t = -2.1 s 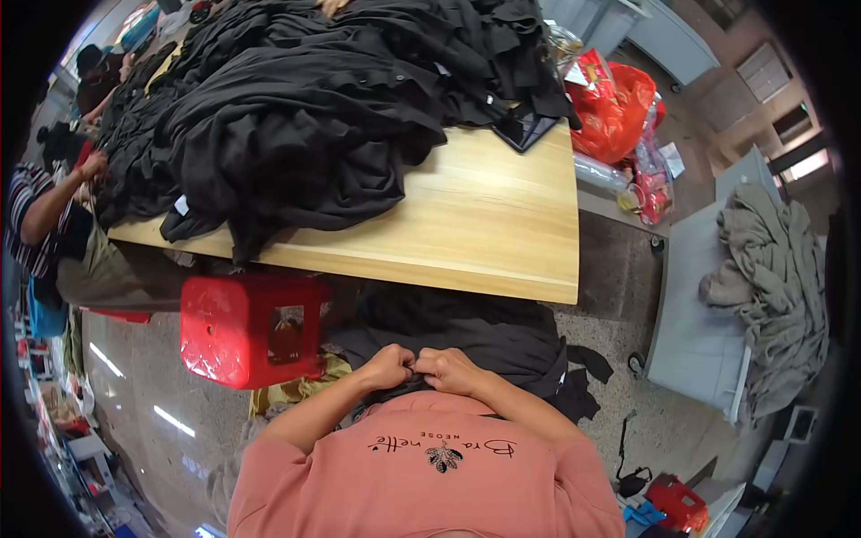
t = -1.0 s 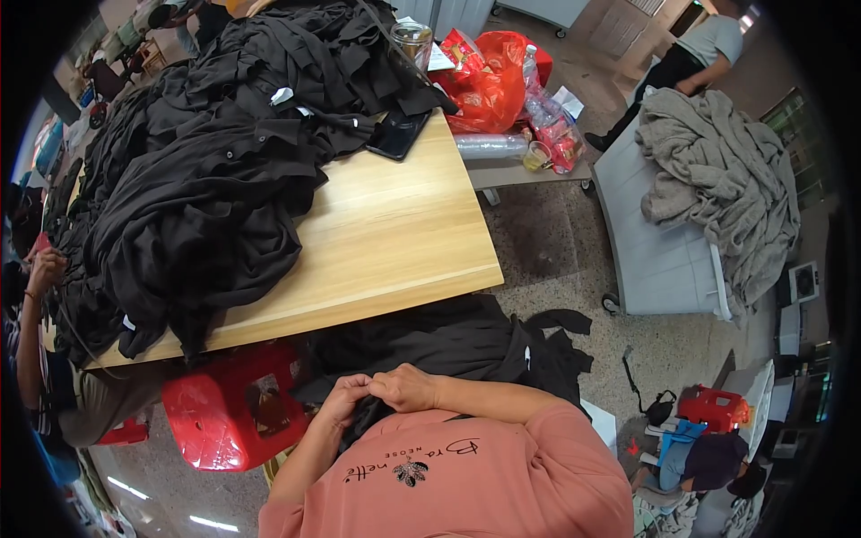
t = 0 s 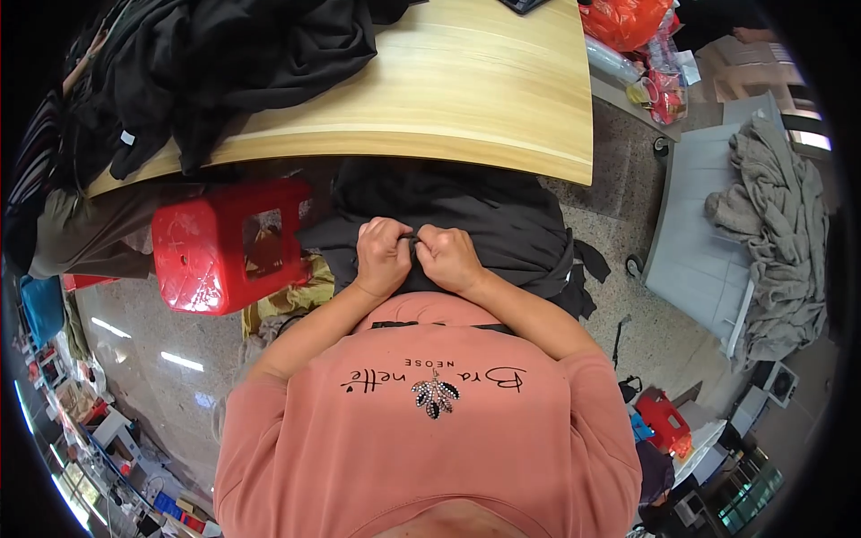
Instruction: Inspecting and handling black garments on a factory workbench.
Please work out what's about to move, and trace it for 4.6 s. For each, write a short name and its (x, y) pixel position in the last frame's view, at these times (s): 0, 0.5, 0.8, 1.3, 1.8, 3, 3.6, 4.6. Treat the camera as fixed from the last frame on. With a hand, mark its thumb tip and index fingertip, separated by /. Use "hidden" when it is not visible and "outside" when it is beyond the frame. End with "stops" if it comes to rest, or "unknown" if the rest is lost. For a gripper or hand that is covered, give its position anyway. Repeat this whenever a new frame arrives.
black button-up garment: (420, 235) (404, 251) (402, 254) (385, 265) (379, 265) (394, 257) (389, 259) (388, 249)
left hand: (399, 238)/(404, 235) (383, 241)/(380, 238) (376, 249)/(378, 243) (384, 229)/(384, 230) (383, 224)/(382, 223) (392, 243)/(394, 237) (394, 235)/(394, 232) (364, 229)/(363, 230)
right hand: (420, 243)/(429, 244) (433, 236)/(442, 236) (435, 235)/(442, 235) (406, 255)/(397, 247) (406, 254)/(403, 249) (398, 240)/(393, 235) (400, 239)/(404, 233) (414, 222)/(416, 218)

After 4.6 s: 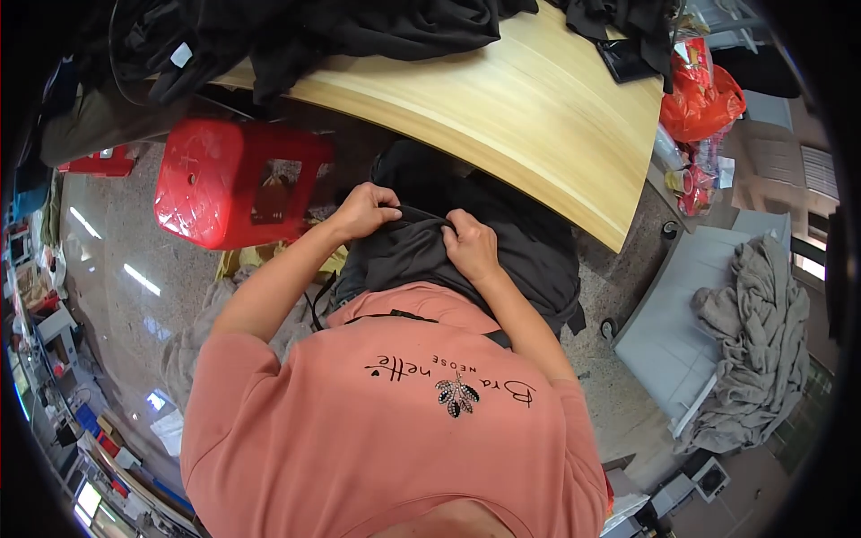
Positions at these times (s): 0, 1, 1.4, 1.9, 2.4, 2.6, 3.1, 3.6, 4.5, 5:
black button-up garment: (414, 242) (401, 250) (402, 253) (400, 259) (411, 261) (410, 263) (415, 259) (423, 253) (572, 286) (590, 453)
left hand: (398, 215)/(396, 215) (407, 210)/(406, 213) (412, 222)/(411, 222) (408, 231)/(412, 231) (411, 243)/(411, 240) (411, 243)/(410, 240) (405, 231)/(406, 227) (401, 237)/(412, 231) (574, 401)/(608, 407) (566, 447)/(591, 459)
right hand: (450, 225)/(452, 223) (428, 232)/(416, 226) (428, 233)/(422, 231) (419, 237)/(417, 237) (427, 244)/(423, 235) (425, 247)/(418, 240) (430, 235)/(426, 232) (441, 240)/(434, 231) (432, 313)/(438, 300) (564, 415)/(585, 417)

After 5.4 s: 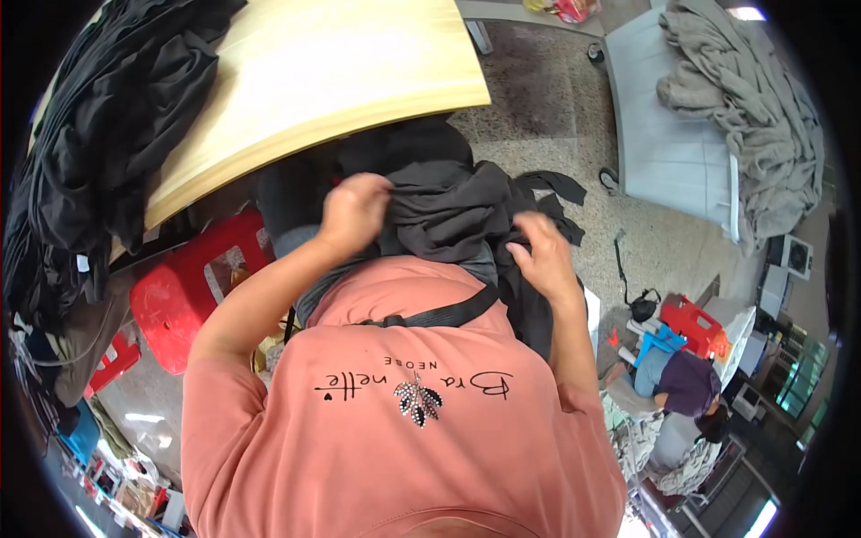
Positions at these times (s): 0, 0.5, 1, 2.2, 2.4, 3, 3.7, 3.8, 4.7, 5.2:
black button-up garment: (447, 208) (405, 194) (344, 244) (300, 258) (320, 256) (356, 251) (330, 251) (321, 251) (322, 231) (292, 241)
left hand: (384, 201)/(386, 187) (340, 194)/(340, 176) (270, 221)/(284, 231) (224, 328)/(234, 319) (259, 337)/(270, 327) (284, 312)/(279, 312) (272, 259)/(261, 248) (302, 226)/(295, 212) (312, 214)/(324, 223) (325, 233)/(331, 248)
right hand: (507, 260)/(513, 230) (497, 214)/(489, 195) (450, 176)/(456, 183) (491, 222)/(486, 194) (453, 166)/(449, 148) (486, 269)/(488, 267) (348, 214)/(331, 214) (340, 216)/(327, 215) (355, 178)/(350, 178) (356, 195)/(343, 192)

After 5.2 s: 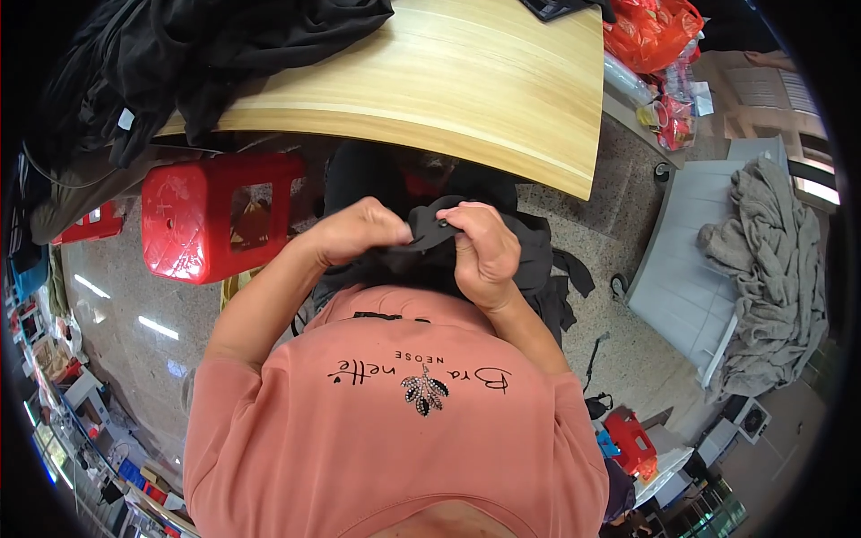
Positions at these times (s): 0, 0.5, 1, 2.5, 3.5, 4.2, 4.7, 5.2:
left hand: (410, 237)/(405, 250) (390, 227)/(386, 220) (401, 259)/(406, 253) (408, 257)/(412, 249) (412, 252)/(419, 247) (408, 248)/(408, 244) (399, 235)/(401, 231) (400, 231)/(406, 225)
right hand: (460, 221)/(455, 215) (449, 238)/(443, 222) (434, 266)/(422, 258) (437, 267)/(429, 257) (435, 265)/(429, 258) (426, 254)/(421, 245) (420, 242)/(415, 234) (425, 234)/(422, 229)

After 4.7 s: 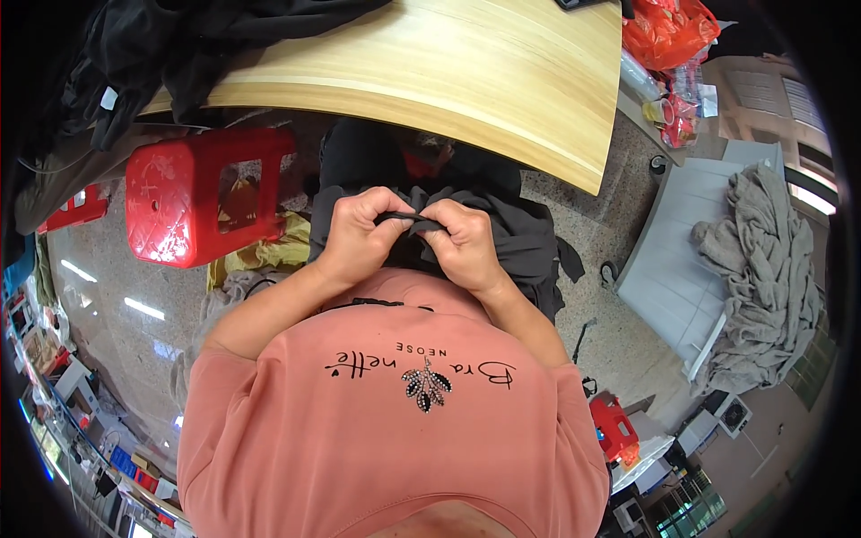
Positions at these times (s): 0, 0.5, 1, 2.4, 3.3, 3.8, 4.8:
black button-up garment: (424, 233) (429, 229) (431, 226) (434, 227) (449, 234) stops
left hand: (404, 222)/(406, 217) (406, 218)/(414, 213) (414, 222)/(419, 217) (361, 233)/(358, 224) (410, 235)/(408, 233) (427, 235)/(425, 236) (426, 245)/(427, 243)
right hand: (425, 229)/(420, 221) (431, 221)/(428, 216) (437, 217)/(437, 205) (495, 225)/(498, 207) (444, 276)/(434, 270) (441, 246)/(438, 237) (438, 263)/(438, 252)

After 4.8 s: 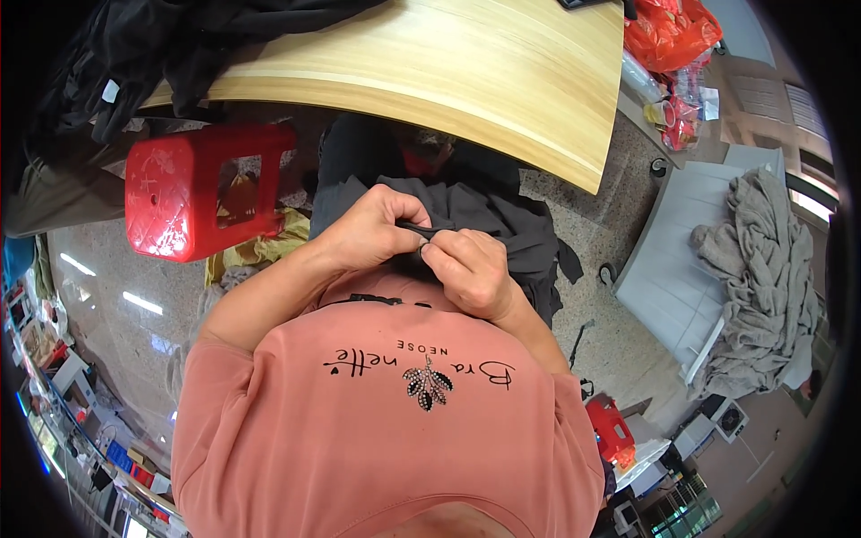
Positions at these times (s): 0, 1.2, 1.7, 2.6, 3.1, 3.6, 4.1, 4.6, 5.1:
left hand: (422, 241)/(424, 240) (406, 230)/(414, 223) (412, 208)/(417, 203) (361, 207)/(360, 207) (344, 181)/(351, 179) (400, 213)/(397, 209) (417, 227)/(418, 226) (413, 224)/(411, 220) (408, 209)/(405, 205)
right hand: (434, 260)/(434, 248) (426, 239)/(424, 227) (437, 211)/(436, 207) (490, 221)/(493, 211) (500, 221)/(502, 209) (450, 260)/(441, 254) (436, 238)/(432, 234) (429, 235)/(429, 228) (430, 218)/(430, 210)

